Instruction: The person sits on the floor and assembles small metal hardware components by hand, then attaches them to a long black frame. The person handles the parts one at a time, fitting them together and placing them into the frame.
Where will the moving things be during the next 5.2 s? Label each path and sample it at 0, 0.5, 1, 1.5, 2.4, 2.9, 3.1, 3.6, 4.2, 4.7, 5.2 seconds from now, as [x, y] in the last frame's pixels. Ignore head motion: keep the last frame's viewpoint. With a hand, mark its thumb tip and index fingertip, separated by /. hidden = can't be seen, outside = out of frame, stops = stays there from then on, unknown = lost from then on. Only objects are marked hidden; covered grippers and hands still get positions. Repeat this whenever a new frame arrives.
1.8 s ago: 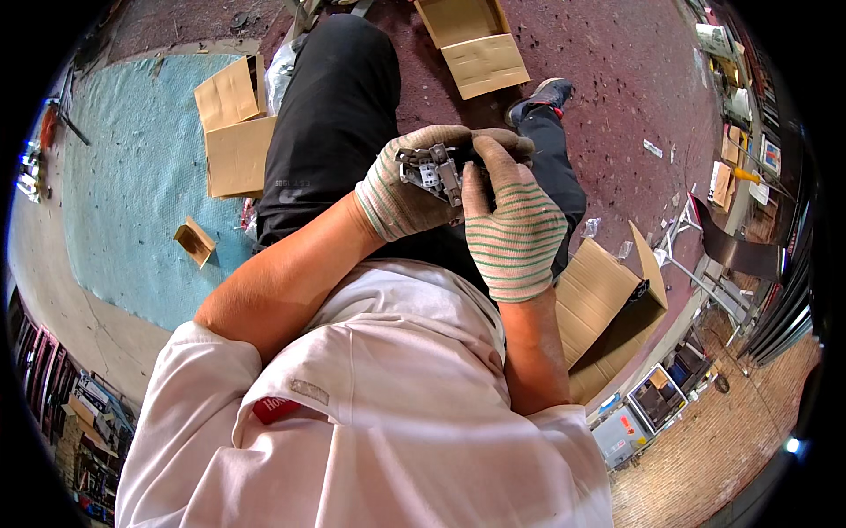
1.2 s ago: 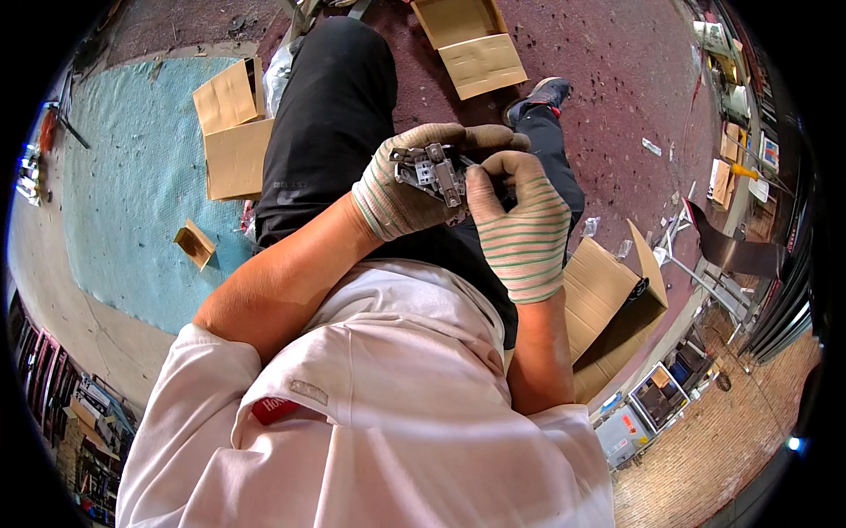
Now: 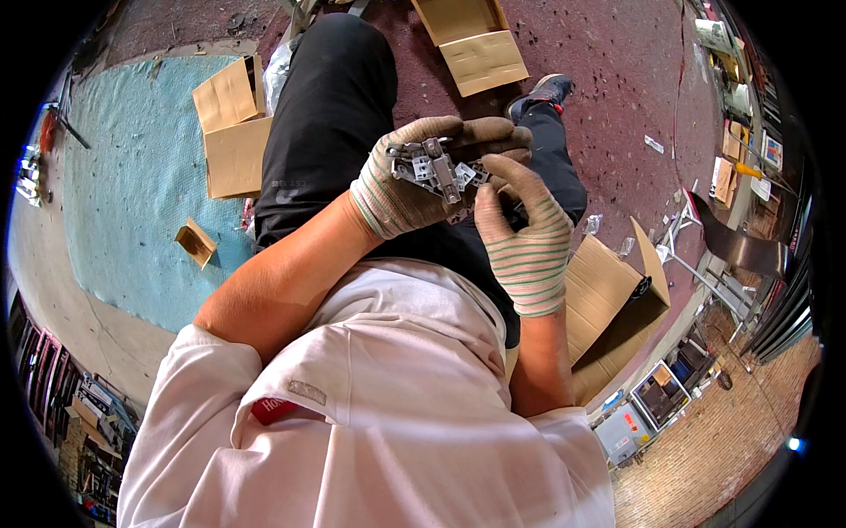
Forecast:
handful of small black hardware pieces: hidden hidden hidden hidden [547, 193] [553, 221] [542, 216] [500, 183] hidden hidden hidden
left hand: [447, 128]/[513, 106] [449, 118]/[511, 123] [451, 116]/[514, 121] [457, 124]/[507, 125] [495, 184]/[526, 150] [490, 177]/[522, 146] [492, 189]/[522, 158] [492, 189]/[508, 157] [457, 117]/[516, 133] [476, 167]/[522, 142] [476, 154]/[514, 124]
right hand: [484, 191]/[490, 161] [477, 192]/[472, 155] [473, 183]/[477, 158] [472, 188]/[469, 157] [514, 169]/[507, 165] [592, 166]/[554, 185] [566, 156]/[526, 147] [472, 157]/[470, 141] [460, 189]/[452, 166] [481, 184]/[477, 160] [493, 180]/[489, 158]

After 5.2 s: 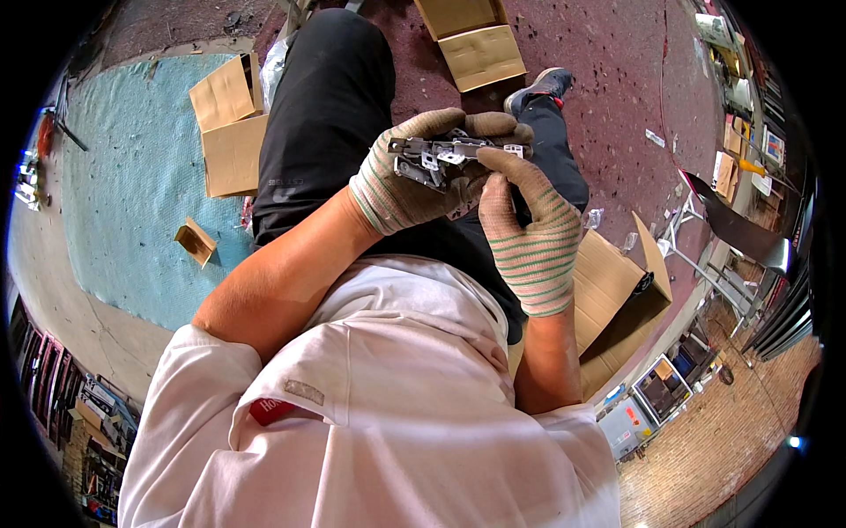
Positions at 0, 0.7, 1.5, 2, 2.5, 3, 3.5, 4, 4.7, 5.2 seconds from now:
left hand: [475, 151]/[514, 120] [443, 116]/[510, 112] [449, 105]/[514, 117] [447, 108]/[514, 114] [446, 106]/[515, 113] [449, 103]/[519, 119] [450, 103]/[518, 121] [447, 121]/[516, 111] [447, 106]/[514, 117] [430, 103]/[512, 110]
right hand: [493, 177]/[488, 155] [479, 185]/[481, 146] [470, 206]/[472, 163] [470, 207]/[471, 161] [456, 214]/[448, 178] [448, 197]/[455, 167] [437, 186]/[450, 171] [438, 184]/[453, 171] [430, 184]/[451, 166] [441, 184]/[457, 169]

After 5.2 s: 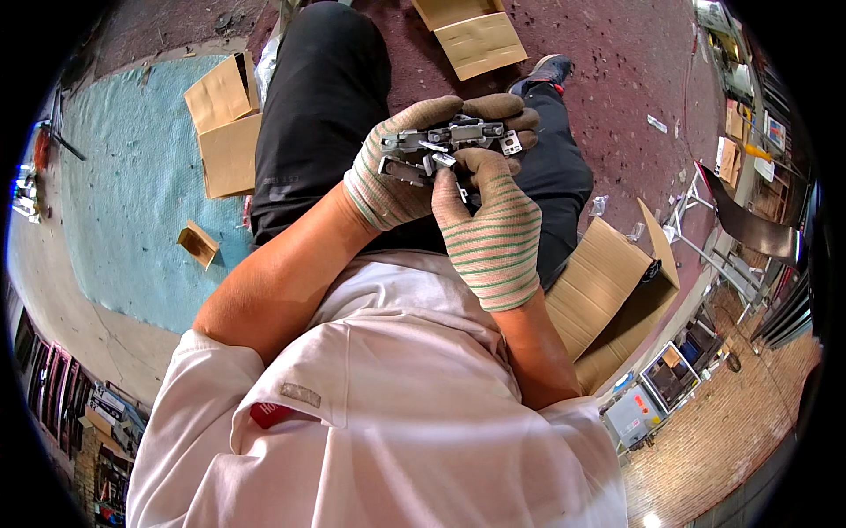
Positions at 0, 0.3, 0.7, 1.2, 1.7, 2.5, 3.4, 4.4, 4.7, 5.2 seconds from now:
handful of small black hardware pieces: hidden hidden hidden [531, 238] [536, 250] [562, 236] [508, 178] [507, 198] stops
oblong metal latch body: [465, 132] [462, 128] [460, 125] [459, 124] [459, 125] [461, 127] [460, 135] [448, 149] [452, 148] [459, 152]
left hand: [428, 93]/[513, 97] [428, 92]/[514, 91] [447, 90]/[516, 97] [440, 92]/[508, 95] [429, 88]/[507, 90] [452, 93]/[511, 89] [469, 146]/[499, 120] [445, 92]/[511, 96] [439, 89]/[511, 92] [442, 88]/[515, 100]
right hand: [443, 175]/[459, 160] [459, 172]/[471, 161] [485, 172]/[482, 167] [555, 198]/[523, 185] [572, 212]/[530, 220] [607, 208]/[578, 185] [486, 157]/[474, 118] [481, 168]/[465, 151] [482, 168]/[466, 157] [462, 184]/[445, 161]

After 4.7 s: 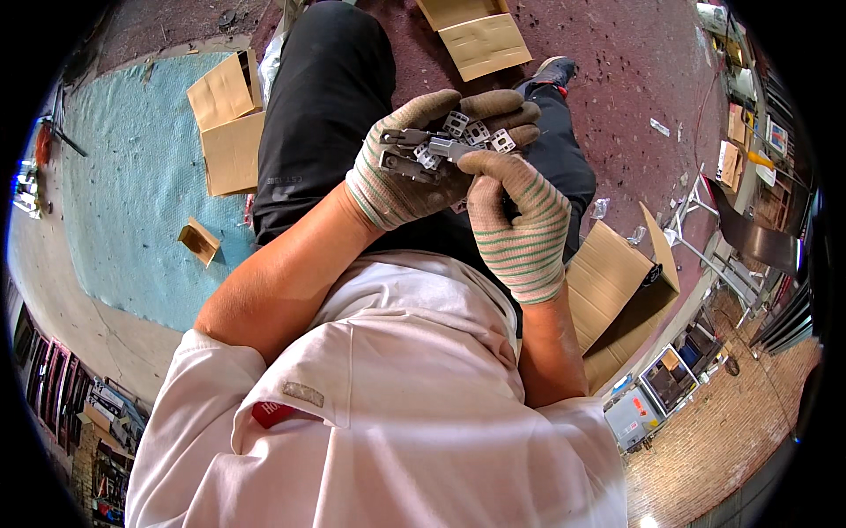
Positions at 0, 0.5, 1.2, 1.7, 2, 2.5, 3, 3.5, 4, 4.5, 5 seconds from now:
bunch of silver metal hardware parts: [438, 145] [436, 146] [430, 149] [431, 144] [419, 141] [408, 157] [400, 154] [409, 155] [402, 145] [406, 175] [389, 196]
handful of small black hardware pieces: [512, 203] [515, 205] [518, 208] [583, 199] [570, 136] [497, 103] [480, 72] [482, 35] [458, 10] stops
oblong metal latch body: [456, 150] [463, 154] [460, 138] [460, 134] [447, 130] [435, 141] hidden hidden hidden hidden hidden
small perforated metal plate: [501, 141] [499, 145] [496, 139] [488, 138] [474, 130] [459, 139] hidden hidden hidden hidden [442, 185]
left hand: [445, 91]/[516, 95] [448, 90]/[521, 103] [442, 91]/[516, 102] [437, 90]/[505, 93] [419, 85]/[490, 86] [400, 100]/[467, 104] [410, 111]/[469, 105] [413, 95]/[483, 121] [413, 81]/[486, 107] [411, 114]/[484, 129] [379, 141]/[458, 137]
right hand: [486, 171]/[470, 159] [466, 186]/[450, 163] [488, 176]/[474, 144] [610, 163]/[582, 114] [606, 116]/[583, 79] [503, 85]/[495, 80] [484, 56]/[476, 53] [486, 17]/[475, 15] outside/[489, 9] [458, 86]/[452, 93] [454, 130]/[459, 123]

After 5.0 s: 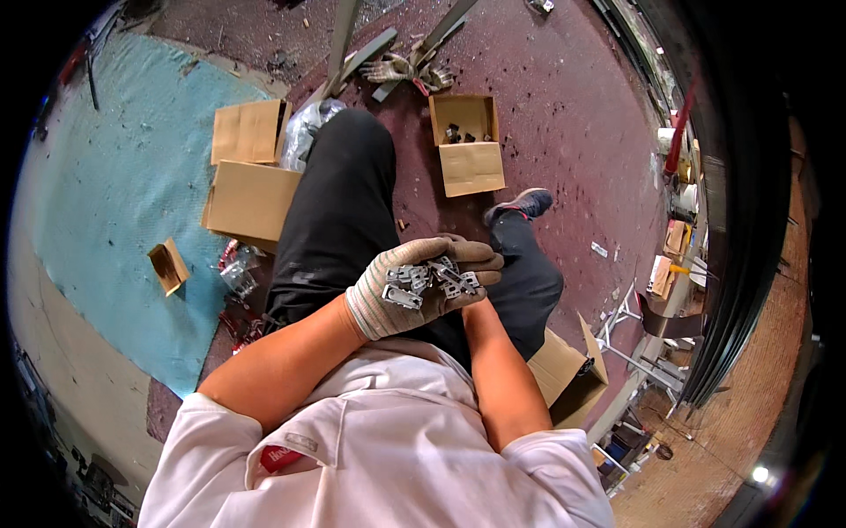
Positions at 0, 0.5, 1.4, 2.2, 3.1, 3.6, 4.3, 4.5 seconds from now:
bunch of silver metal hardware parts: [428, 281] [405, 277] [387, 268] [381, 273] [434, 309] [443, 312] [456, 303] [454, 302]
oblong metal latch body: hidden hidden hidden hidden [481, 307] [535, 306] [523, 303] [533, 312]
small perforated metal plate: [469, 281] [447, 278] [428, 263] [426, 267] [465, 294] [487, 309] [499, 301] [497, 299]
left hand: [436, 240]/[483, 251] [414, 238]/[460, 243] [386, 234]/[430, 221] [380, 240]/[427, 225] [471, 275]/[503, 271] [474, 275]/[504, 267] [485, 262]/[513, 262] [479, 261]/[512, 257]
right hand: [437, 239]/[441, 235] [397, 262]/[405, 248] [391, 259]/[395, 247] [456, 234]/[448, 232] [487, 321]/[506, 315] [545, 321]/[543, 302] [522, 312]/[521, 292] [512, 306]/[519, 295]

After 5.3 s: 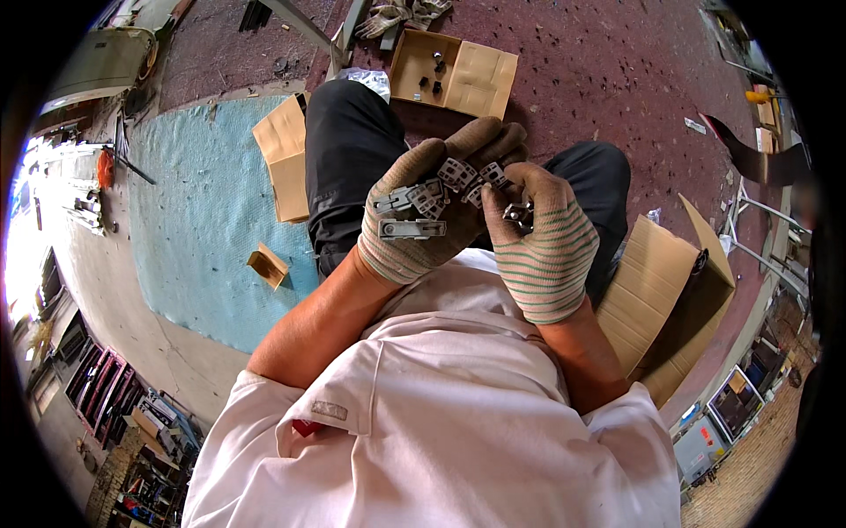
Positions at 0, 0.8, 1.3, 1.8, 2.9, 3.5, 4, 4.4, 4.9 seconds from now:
bunch of silver metal hardware parts: [430, 198] [432, 202] [448, 215] [451, 233] [447, 253] [444, 253] [447, 254] stops
oblong metal latch body: [518, 214] [557, 205] [564, 197] [557, 201] [531, 191] [514, 182] [508, 182] stops
small perforated metal plate: [494, 176] [506, 186] [510, 192] [507, 207] [508, 202] [504, 195] [504, 192] [506, 191] [506, 185]
left hand: [429, 139]/[494, 119] [447, 155]/[497, 136] [464, 167]/[499, 191] [476, 173]/[504, 223] [493, 190]/[507, 220] [489, 187]/[509, 216] [488, 186]/[501, 215] [489, 184]/[501, 216] [494, 182]/[500, 221]
right hand: [490, 194]/[515, 171] [508, 193]/[520, 191] [521, 193]/[522, 196] [517, 207]/[519, 207] [536, 211]/[525, 181] [525, 206]/[527, 177] [522, 207]/[524, 178] [521, 206]/[523, 178] [525, 202]/[527, 169]

